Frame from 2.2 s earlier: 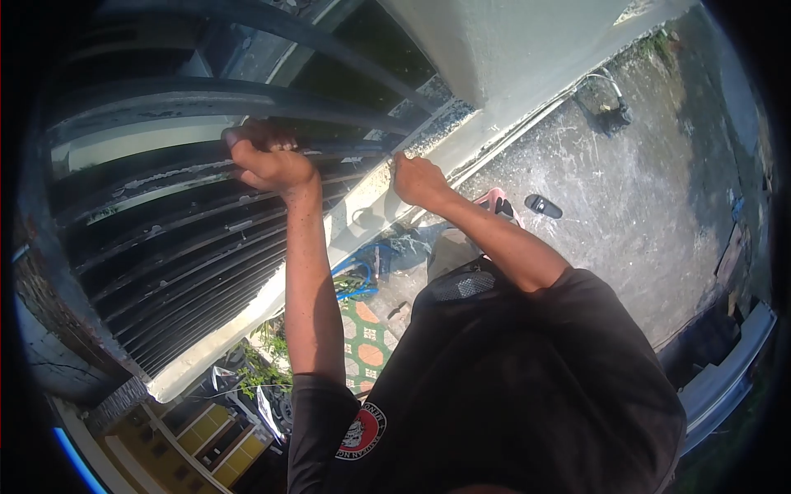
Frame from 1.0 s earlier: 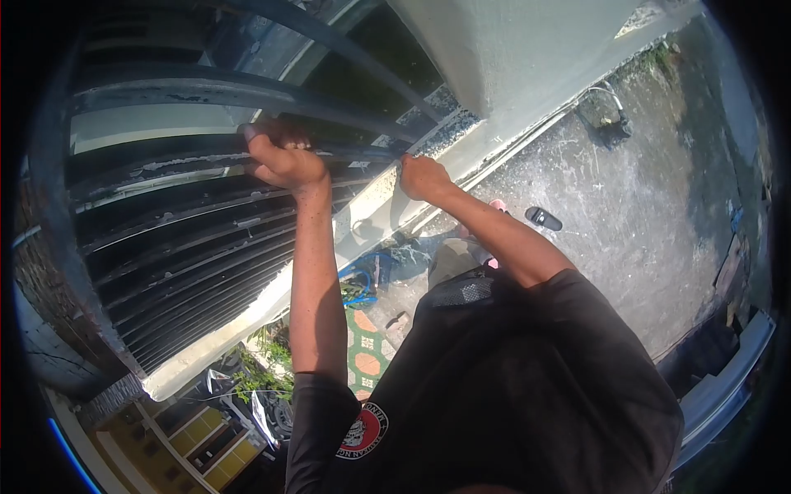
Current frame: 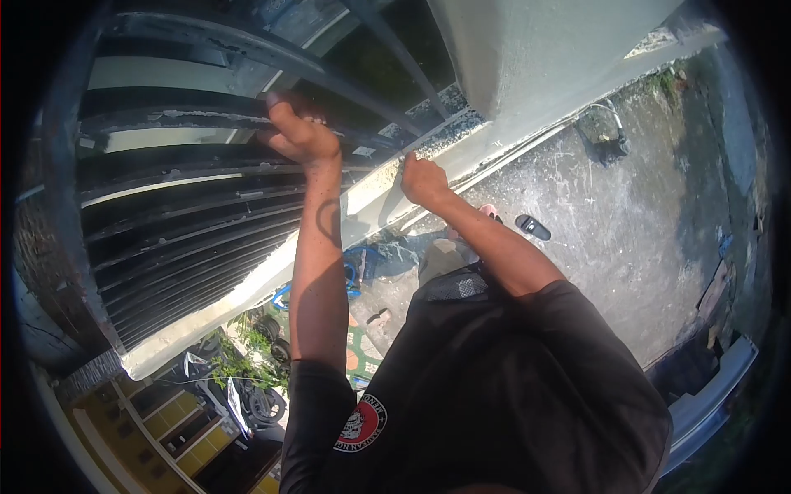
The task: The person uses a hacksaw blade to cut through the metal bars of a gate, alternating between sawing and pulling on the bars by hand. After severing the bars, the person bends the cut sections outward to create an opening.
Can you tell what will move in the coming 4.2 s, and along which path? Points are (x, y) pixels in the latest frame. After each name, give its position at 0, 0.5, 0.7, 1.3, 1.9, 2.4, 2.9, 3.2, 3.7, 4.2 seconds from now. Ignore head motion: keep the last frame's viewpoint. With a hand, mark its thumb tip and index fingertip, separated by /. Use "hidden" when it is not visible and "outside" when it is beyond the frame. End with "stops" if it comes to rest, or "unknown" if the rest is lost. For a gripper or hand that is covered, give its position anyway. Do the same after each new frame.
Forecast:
left hand: (274, 97)/(296, 101) (276, 91)/(298, 100) (276, 92)/(297, 110) (294, 85)/(306, 86) (295, 85)/(304, 89) (289, 86)/(302, 97) (289, 86)/(304, 96) (287, 88)/(304, 98) (283, 92)/(299, 103) (289, 87)/(304, 97)
right hand: (411, 164)/(415, 163) (414, 162)/(417, 156) (420, 158)/(423, 153) (425, 155)/(429, 154) (449, 134)/(454, 133) (451, 136)/(449, 131) (453, 150)/(453, 144) (451, 148)/(452, 145) (449, 156)/(450, 151) (447, 155)/(453, 154)

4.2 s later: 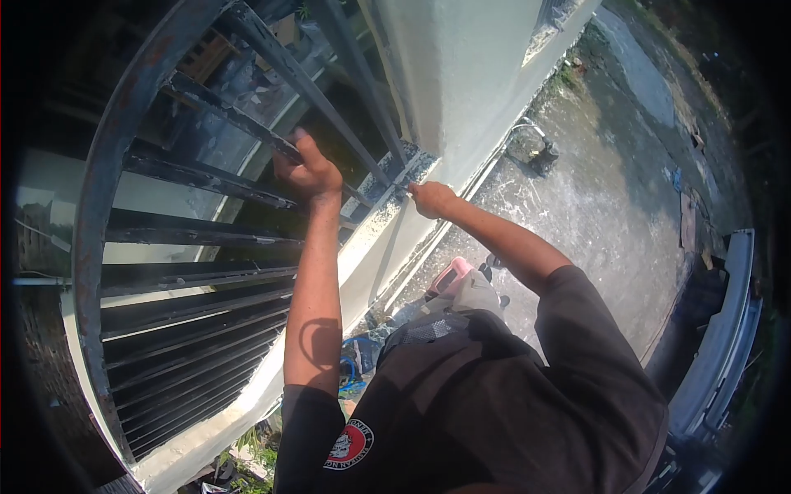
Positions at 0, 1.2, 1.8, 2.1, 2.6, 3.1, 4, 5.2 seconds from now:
knife with a light grey handle: (408, 189) (374, 190) (390, 203) (396, 193) (374, 190) (374, 194) (374, 195) (388, 191)
left hand: (299, 129)/(307, 142) (298, 128)/(303, 140) (223, 133)/(222, 94) (199, 64)/(217, 61) (192, 80)/(221, 101) stops
right hand: (416, 193)/(419, 194) (377, 197)/(381, 194) (353, 180)/(362, 188) (353, 169)/(357, 171) (323, 166)/(331, 163) (325, 168)/(331, 166) (329, 170)/(333, 167) (333, 164)/(339, 164)

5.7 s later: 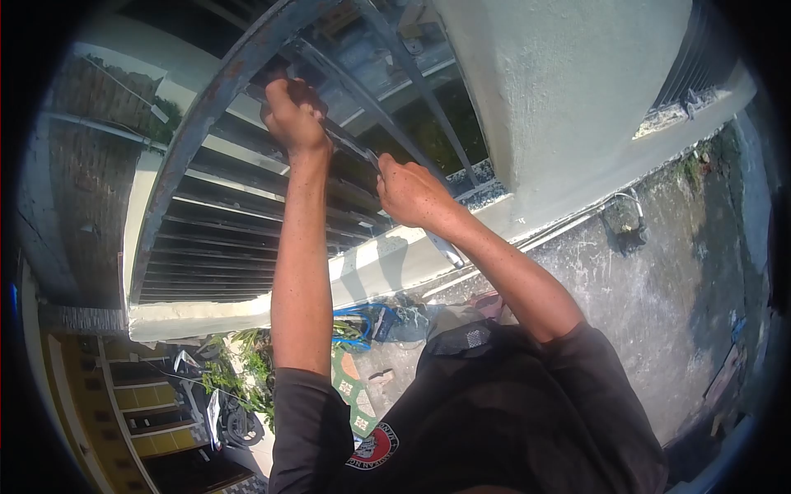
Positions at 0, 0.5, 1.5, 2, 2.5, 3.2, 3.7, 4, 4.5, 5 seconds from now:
knife with a light grey handle: (418, 211) (418, 215) (431, 224) (414, 219) (408, 210) (402, 204) (429, 216) (435, 221) (431, 210) (400, 203)
right hand: (380, 175)/(389, 175) (386, 182)/(393, 179) (399, 191)/(405, 187) (386, 186)/(393, 182) (389, 174)/(394, 169) (372, 169)/(378, 169) (391, 177)/(400, 177) (396, 182)/(401, 180) (391, 176)/(399, 174) (363, 179)/(372, 176)

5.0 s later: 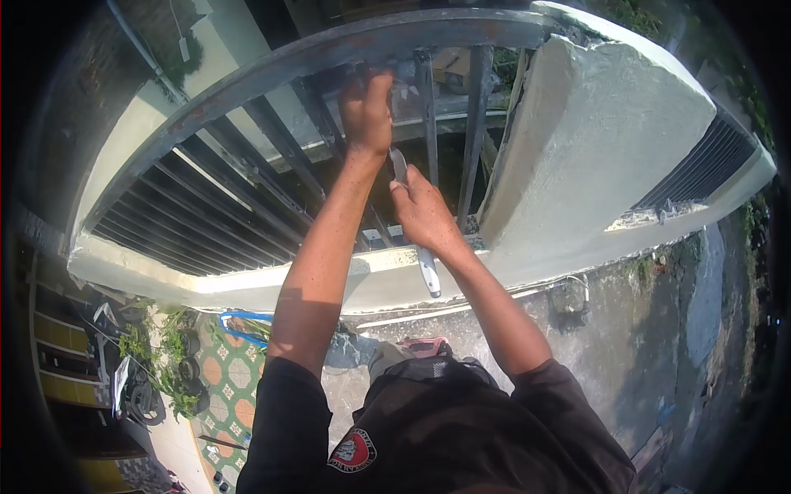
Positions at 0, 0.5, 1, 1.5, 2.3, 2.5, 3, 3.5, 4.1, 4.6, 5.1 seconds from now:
knife with a light grey handle: (418, 227) (443, 243) (425, 228) (436, 240) (418, 235) (429, 264) (426, 243) (424, 237) (429, 240) (422, 238) (421, 241)
left hand: (384, 71)/(385, 87) (381, 66)/(386, 83) (381, 68)/(385, 88) (380, 71)/(387, 88) (370, 74)/(381, 97) stops
right hand: (395, 194)/(399, 195) (415, 204)/(420, 210) (400, 187)/(409, 192) (413, 198)/(419, 201) (407, 204)/(409, 197) (411, 230)/(414, 230) (412, 204)/(413, 207) (410, 201)/(410, 203) (413, 202)/(414, 203) (410, 206)/(412, 206) (410, 211)/(412, 210)

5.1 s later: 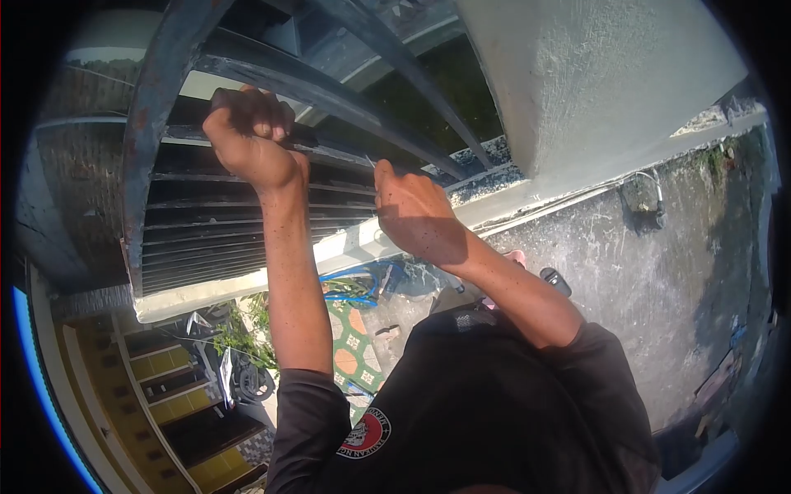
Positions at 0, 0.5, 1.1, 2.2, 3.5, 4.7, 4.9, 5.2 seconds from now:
knife with a light grey handle: (414, 222) (418, 223) (429, 224) (438, 237) (422, 236) (388, 251) (392, 240) (365, 241)
left hand: (217, 99)/(250, 114) (220, 102)/(249, 124) (218, 104)/(247, 121) (223, 100)/(250, 112) (222, 95)/(250, 111) (238, 83)/(249, 55) (238, 83)/(249, 54) (235, 90)/(252, 59)
right hand: (388, 190)/(394, 184) (390, 188)/(396, 184) (398, 191)/(402, 188) (406, 188)/(414, 186) (399, 197)/(409, 194) (361, 203)/(378, 201) (370, 191)/(385, 192) (335, 191)/(354, 192)

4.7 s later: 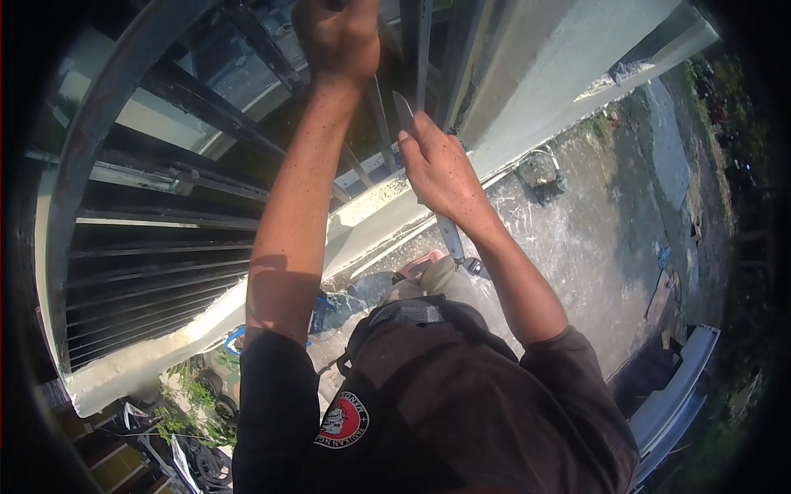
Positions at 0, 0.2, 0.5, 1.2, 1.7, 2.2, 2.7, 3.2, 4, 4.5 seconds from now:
knife with a light grey handle: (431, 183) (410, 189) (417, 169) (427, 186) (426, 192) (426, 171) (433, 129) (460, 90) (429, 141) (438, 140)
right hand: (405, 134)/(411, 137) (388, 138)/(396, 143) (392, 113)/(402, 120) (402, 136)/(409, 137) (392, 145)/(401, 149) (396, 113)/(401, 119) (397, 68)/(388, 80) (419, 3)/(405, 43) (395, 76)/(388, 87) (402, 78)/(395, 87)

